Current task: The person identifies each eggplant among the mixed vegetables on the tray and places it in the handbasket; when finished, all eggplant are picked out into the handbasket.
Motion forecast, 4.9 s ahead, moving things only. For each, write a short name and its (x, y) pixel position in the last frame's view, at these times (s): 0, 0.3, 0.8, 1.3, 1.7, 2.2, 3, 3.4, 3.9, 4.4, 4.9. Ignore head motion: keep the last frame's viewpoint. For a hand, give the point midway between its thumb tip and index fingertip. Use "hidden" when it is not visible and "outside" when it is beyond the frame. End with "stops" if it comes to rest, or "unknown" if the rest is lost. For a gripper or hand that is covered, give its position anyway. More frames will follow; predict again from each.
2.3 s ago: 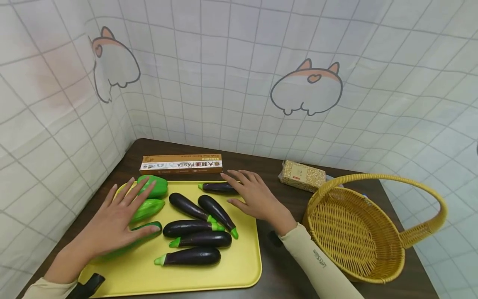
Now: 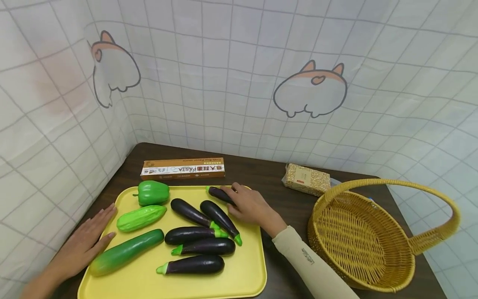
purple eggplant: (223, 196) (229, 195) (237, 197) (253, 205) (270, 208) (300, 219) (348, 222) (359, 220) (357, 212) (354, 211) (348, 212)
right hand: (224, 194) (231, 193) (236, 195) (254, 203) (269, 207) (295, 215) (337, 216) (350, 215) (348, 211) (345, 211) (338, 212)

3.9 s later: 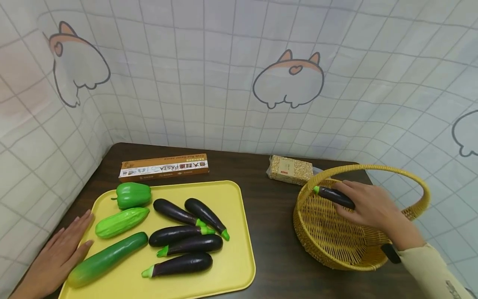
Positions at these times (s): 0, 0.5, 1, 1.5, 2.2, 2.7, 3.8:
purple eggplant: (336, 197) (334, 196) (328, 198) (325, 201) (329, 206) stops
right hand: (330, 197) (328, 198) (321, 199) (318, 200) (316, 195) (314, 196) (281, 207)

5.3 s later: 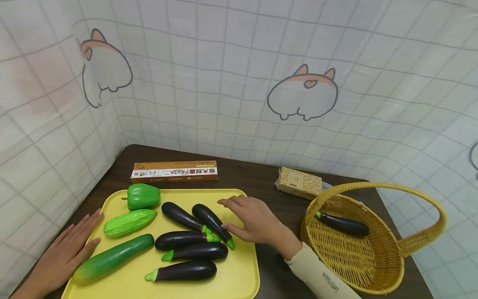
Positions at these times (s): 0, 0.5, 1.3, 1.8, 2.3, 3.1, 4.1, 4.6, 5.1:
purple eggplant: (211, 222) (211, 222) (208, 216) (209, 217) (211, 209) (220, 211) (255, 218) (274, 224) (293, 228)
right hand: (220, 211) (206, 211) (201, 210) (202, 211) (207, 203) (215, 206) (246, 213) (261, 221) (280, 224)

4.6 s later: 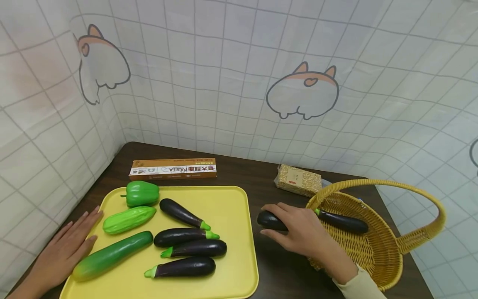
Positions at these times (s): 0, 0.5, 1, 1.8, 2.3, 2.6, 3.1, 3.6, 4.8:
purple eggplant: (273, 222) (292, 226) (310, 237) (340, 231) (341, 221) (343, 219) (335, 223) (332, 225) (336, 239)
right hand: (260, 218) (278, 222) (294, 228) (325, 223) (326, 215) (327, 211) (319, 215) (318, 217) (322, 213)

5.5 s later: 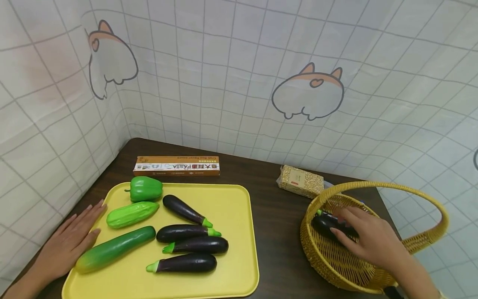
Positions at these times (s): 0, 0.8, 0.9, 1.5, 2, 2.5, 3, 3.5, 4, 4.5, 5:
purple eggplant: (184, 210) (184, 210) (184, 210) (184, 210) (184, 210) (184, 210) (184, 210) (184, 210) (184, 210) (179, 206) (176, 206)
right hand: (327, 222) (297, 216) (291, 215) (262, 214) (242, 210) (225, 202) (207, 197) (190, 198) (179, 200) (175, 202) (171, 203)

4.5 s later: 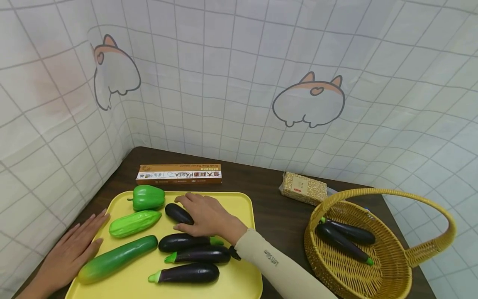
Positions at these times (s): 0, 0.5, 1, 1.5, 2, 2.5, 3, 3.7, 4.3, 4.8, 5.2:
purple eggplant: (181, 215) (178, 215) (178, 214) (181, 211) (188, 211) (201, 216) (211, 218) (232, 220) (257, 220) (278, 223) (295, 224)
purple eggplant: (187, 273) (187, 275) (186, 287) stops
right hand: (177, 211) (173, 212) (176, 211) (181, 208) (188, 208) (197, 213) (207, 215) (225, 218) (246, 216) (264, 218) (279, 218)

